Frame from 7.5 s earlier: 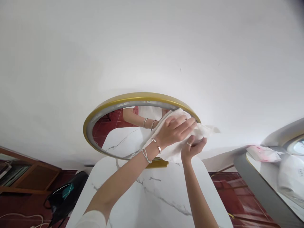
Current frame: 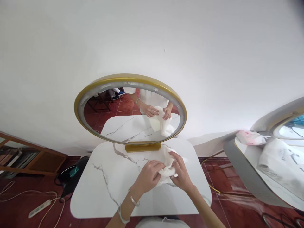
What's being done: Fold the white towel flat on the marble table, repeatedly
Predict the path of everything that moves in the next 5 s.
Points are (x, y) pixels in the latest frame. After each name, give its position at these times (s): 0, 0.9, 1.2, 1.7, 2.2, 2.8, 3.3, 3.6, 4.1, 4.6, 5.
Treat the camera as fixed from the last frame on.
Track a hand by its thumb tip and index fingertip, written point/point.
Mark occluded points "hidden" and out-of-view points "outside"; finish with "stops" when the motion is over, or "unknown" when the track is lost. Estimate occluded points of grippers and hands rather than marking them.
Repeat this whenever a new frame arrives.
white towel: (167, 167) (150, 184) (144, 184) (138, 194) (134, 181) (149, 172) (158, 170) (164, 183) (173, 170) (171, 167) (175, 163)
left hand: (159, 172)/(166, 171) (131, 179)/(141, 176) (136, 179)/(141, 176) (136, 178)/(141, 176) (125, 172)/(129, 169) (117, 173)/(120, 174) (127, 165)/(127, 167) (114, 191)/(112, 187) (155, 154)/(157, 146) (165, 150)/(162, 143) (168, 144)/(163, 140)
right hand: (170, 170)/(169, 168) (161, 198)/(147, 189) (156, 188)/(146, 179) (148, 178)/(149, 172) (161, 172)/(160, 174) (180, 168)/(181, 167) (196, 158)/(198, 158) (242, 200)/(245, 183) (188, 151)/(193, 142) (167, 154)/(166, 146) (171, 146)/(173, 139)

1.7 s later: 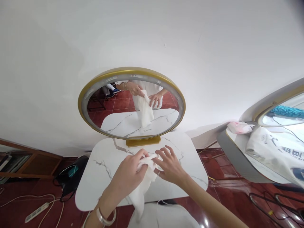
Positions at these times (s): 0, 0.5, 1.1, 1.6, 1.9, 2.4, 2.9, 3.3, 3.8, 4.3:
white towel: (145, 179) (140, 169) (154, 159) (162, 157) (170, 165) (174, 159) (171, 158) (174, 154) (181, 161) (180, 157)
left hand: (143, 164)/(147, 163) (132, 159)/(135, 157) (125, 162)/(127, 163) (132, 155)/(132, 158) (125, 176)/(122, 173) (156, 146)/(157, 139) (165, 143)/(162, 137) (167, 138)/(162, 134) (176, 148)/(173, 138) (182, 146)/(180, 138)
right hand: (153, 166)/(153, 160) (164, 161)/(162, 162) (181, 154)/(182, 153) (195, 143)/(197, 144) (235, 170)/(236, 158) (186, 141)/(190, 133) (167, 147)/(165, 139) (170, 139)/(171, 133) (183, 148)/(185, 141) (185, 158)/(185, 149)

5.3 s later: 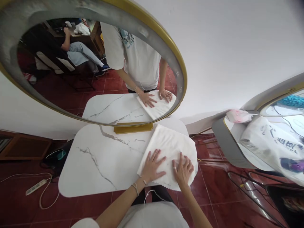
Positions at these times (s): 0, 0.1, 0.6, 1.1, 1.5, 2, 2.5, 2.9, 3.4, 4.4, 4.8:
white towel: (169, 156) (165, 155) (141, 153) (112, 157) (104, 148) (84, 166) (109, 172) (110, 153) (118, 172) (175, 160) (164, 167)
left hand: (166, 173)/(166, 158) (162, 171)/(163, 156) (139, 166)/(138, 152) (115, 169)/(112, 157) (106, 156)/(102, 145) (90, 172)/(80, 165) (106, 177)/(108, 166) (109, 144)/(108, 137) (111, 171)/(107, 161) (163, 135)/(160, 136) (152, 143)/(153, 137)
right hand: (175, 160)/(182, 151) (174, 151)/(181, 144) (145, 138)/(151, 130) (112, 146)/(113, 135) (104, 135)/(107, 127) (75, 158)/(73, 151) (112, 157)/(109, 151) (112, 139)/(111, 134) (113, 188)/(112, 169) (174, 166)/(172, 152) (164, 173)/(160, 161)

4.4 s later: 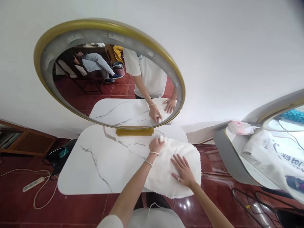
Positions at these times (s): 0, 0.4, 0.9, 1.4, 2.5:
white towel: (173, 167) (162, 172) (159, 184) (149, 181) (152, 57)
left hand: (163, 141)/(160, 142) (151, 147)/(153, 141) (151, 162)/(155, 165) (141, 156)/(144, 160) (133, 33)/outside
right hand: (172, 173)/(171, 159) (162, 179)/(159, 166) (159, 166)/(157, 163) (173, 162)/(175, 165) (206, 54)/(243, 24)

